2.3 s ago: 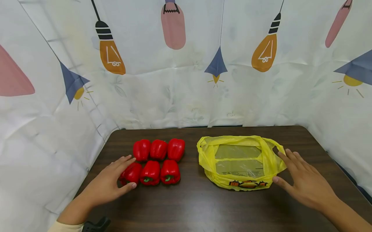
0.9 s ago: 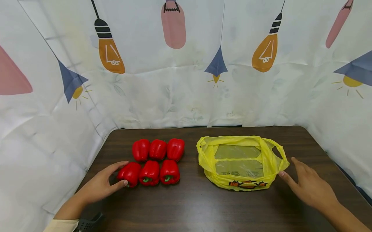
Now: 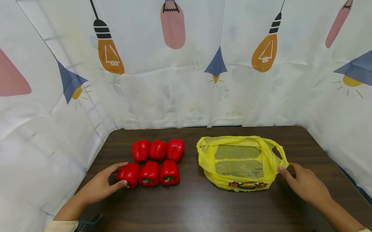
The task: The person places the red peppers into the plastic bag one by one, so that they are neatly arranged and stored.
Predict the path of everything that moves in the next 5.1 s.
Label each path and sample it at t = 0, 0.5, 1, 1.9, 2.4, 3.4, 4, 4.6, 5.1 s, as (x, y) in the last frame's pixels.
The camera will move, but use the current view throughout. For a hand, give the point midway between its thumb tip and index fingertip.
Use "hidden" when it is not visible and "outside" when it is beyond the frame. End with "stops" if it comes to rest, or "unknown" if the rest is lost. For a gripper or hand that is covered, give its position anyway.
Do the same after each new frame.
red bell pepper: (129, 175) (129, 175) (128, 175) (128, 178) (128, 178) (134, 168) (146, 165) (162, 163) (171, 165)
left hand: (120, 174) (120, 174) (120, 175) (118, 177) (118, 177) (125, 167) (137, 164) (154, 164) (164, 164)

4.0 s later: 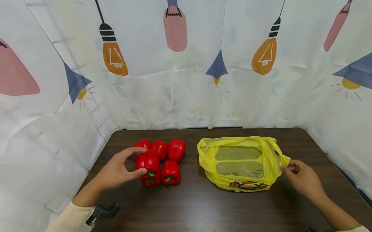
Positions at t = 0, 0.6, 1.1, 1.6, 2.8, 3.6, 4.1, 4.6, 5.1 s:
red bell pepper: (148, 164) (163, 162) (173, 164) (180, 165) (197, 165) (206, 165) (211, 163) (216, 162) (221, 162)
left hand: (139, 163) (156, 163) (165, 164) (173, 165) (190, 165) (200, 164) (205, 163) (211, 162) (216, 162)

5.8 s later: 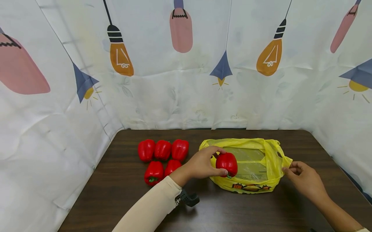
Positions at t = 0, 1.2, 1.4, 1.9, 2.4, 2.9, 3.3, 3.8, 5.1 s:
left hand: (221, 164) (222, 165) (222, 166) (221, 167) (220, 165) (214, 163) (202, 164) (189, 163) (153, 152)

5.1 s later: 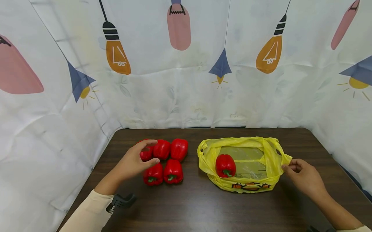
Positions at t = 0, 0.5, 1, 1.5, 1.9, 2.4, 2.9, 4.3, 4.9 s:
red bell pepper: (146, 151) (146, 151) (146, 151) (146, 151) (146, 151) (145, 149) (145, 149) (152, 139) (174, 143)
left hand: (152, 152) (139, 151) (131, 150) (131, 152) (132, 153) (133, 152) (135, 151) (140, 140) (163, 144)

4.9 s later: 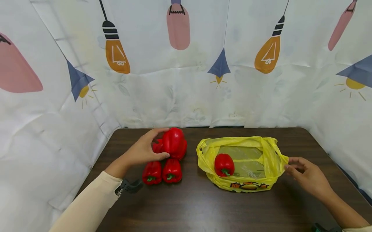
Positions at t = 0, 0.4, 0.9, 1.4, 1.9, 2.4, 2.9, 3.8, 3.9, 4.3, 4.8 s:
red bell pepper: (173, 142) (180, 143) (189, 143) (195, 143) (203, 142) (208, 141) (212, 141) (213, 143) (214, 143) (219, 144) (219, 144)
left hand: (162, 143) (170, 144) (179, 145) (186, 144) (194, 144) (201, 143) (205, 142) (206, 144) (207, 144) (206, 143) (202, 137)

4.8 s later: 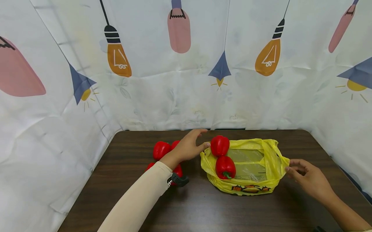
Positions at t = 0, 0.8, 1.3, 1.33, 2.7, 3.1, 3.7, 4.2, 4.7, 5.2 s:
red bell pepper: (151, 166) (151, 166) (151, 166) (151, 166) (151, 166) (151, 166) (154, 175) (153, 176) (153, 171) (160, 167)
left hand: (203, 139) (194, 142) (184, 150) (184, 150) (152, 165) (147, 172) (146, 173) (146, 176) (143, 172) (150, 169)

